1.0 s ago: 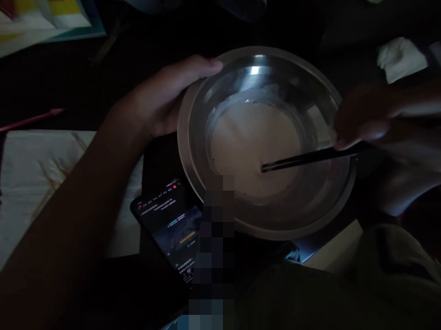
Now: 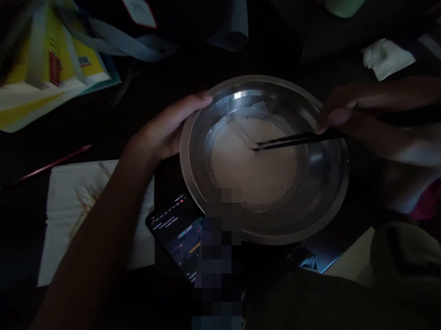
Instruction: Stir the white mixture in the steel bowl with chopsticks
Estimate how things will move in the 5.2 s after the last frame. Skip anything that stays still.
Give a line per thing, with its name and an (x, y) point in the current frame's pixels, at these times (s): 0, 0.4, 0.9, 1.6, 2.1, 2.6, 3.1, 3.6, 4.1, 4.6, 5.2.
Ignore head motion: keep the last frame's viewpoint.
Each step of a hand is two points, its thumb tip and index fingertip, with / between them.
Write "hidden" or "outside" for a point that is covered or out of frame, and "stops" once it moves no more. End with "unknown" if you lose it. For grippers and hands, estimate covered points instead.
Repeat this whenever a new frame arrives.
pair of black chopsticks with gold bands: (346, 141) (352, 139) (352, 152) (367, 149) (369, 154) (370, 162) (374, 160) (378, 160) (383, 152) (380, 146) (368, 142)
left hand: (210, 100)/(225, 109) (214, 99)/(225, 103) (212, 102)/(224, 104) (214, 102)/(227, 100) (213, 102)/(226, 102) (213, 101)/(224, 103) stops

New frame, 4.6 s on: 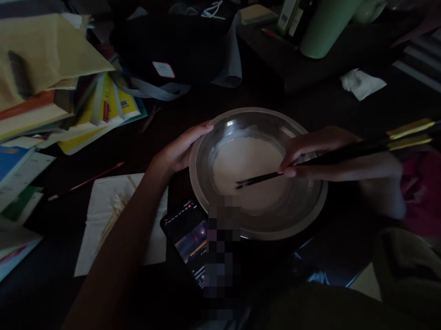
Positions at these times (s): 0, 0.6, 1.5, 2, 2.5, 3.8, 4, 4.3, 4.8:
pair of black chopsticks with gold bands: (333, 158) (326, 155) (321, 139) (318, 146) (321, 158) (326, 160) (315, 143) (323, 163) (318, 167)
right hand: (286, 175)/(281, 173) (285, 183)/(285, 174) (285, 155)/(288, 153) (286, 159)/(286, 157) (289, 169)/(291, 168) (299, 174)/(297, 174) (284, 155)/(285, 153) (296, 177)/(294, 174) (292, 179)/(289, 177)

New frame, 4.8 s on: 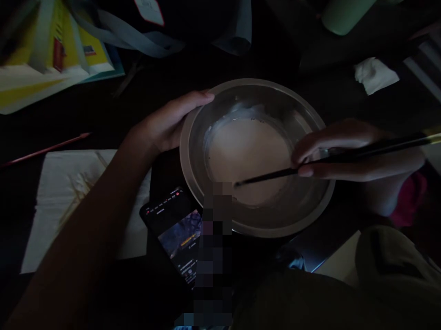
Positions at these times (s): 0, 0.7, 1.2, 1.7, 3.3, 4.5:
pair of black chopsticks with gold bands: (339, 159) (340, 134) (343, 133) (347, 130) (353, 150) (344, 155)
right hand: (303, 171)/(299, 169) (300, 139)/(298, 138) (302, 139)/(300, 139) (311, 137)/(307, 139) (324, 154)/(323, 159) (307, 165)/(301, 167)

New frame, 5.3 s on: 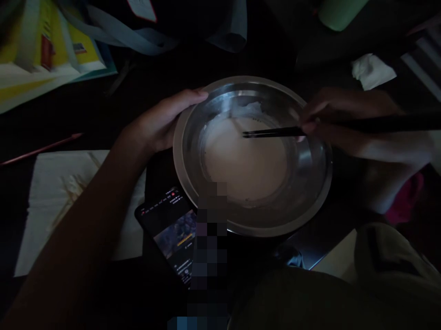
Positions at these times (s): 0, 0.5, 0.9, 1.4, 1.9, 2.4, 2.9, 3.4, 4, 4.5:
pair of black chopsticks with gold bands: (343, 127) (340, 130) (327, 152) (329, 156) (343, 156) (347, 146) (343, 130) (334, 134) (336, 128) (324, 148)
right hand: (308, 132)/(304, 135) (299, 135)/(294, 137) (287, 160)/(279, 156) (295, 168)/(287, 167) (323, 160)/(312, 164) (332, 149)/(319, 153) (325, 130)/(315, 137) (307, 135)/(297, 137) (309, 131)/(303, 137) (285, 151)/(277, 149)

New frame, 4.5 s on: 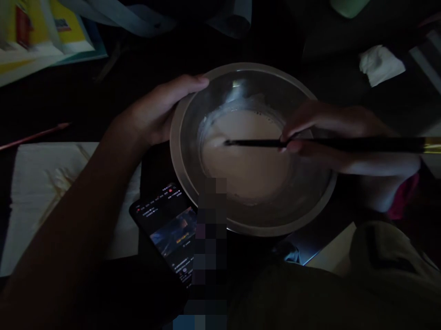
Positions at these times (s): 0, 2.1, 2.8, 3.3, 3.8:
pair of black chopsticks with gold bands: (334, 144) (333, 131) (329, 137) (323, 152) (325, 161)
right hand: (290, 146)/(282, 144) (295, 130)/(291, 127) (301, 140)/(290, 135) (291, 156)/(282, 151) (304, 170)/(295, 173)

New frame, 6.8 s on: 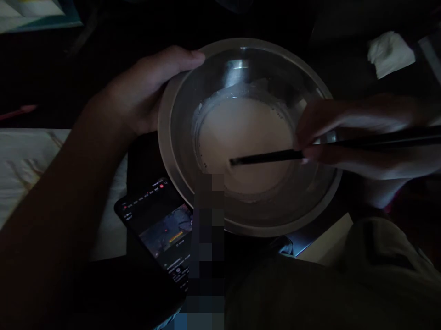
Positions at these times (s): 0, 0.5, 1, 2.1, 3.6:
pair of black chopsticks with gold bands: (339, 148) (349, 154) (354, 149) (348, 160) (348, 126)
left hand: (196, 59)/(222, 79) (185, 60)/(215, 81) (191, 63)/(204, 82) (195, 60)/(214, 78) (195, 60)/(218, 78)
right hand: (312, 159)/(304, 158) (340, 149)/(327, 153) (368, 141)/(345, 131) (316, 164)/(312, 167) (326, 128)/(315, 130)

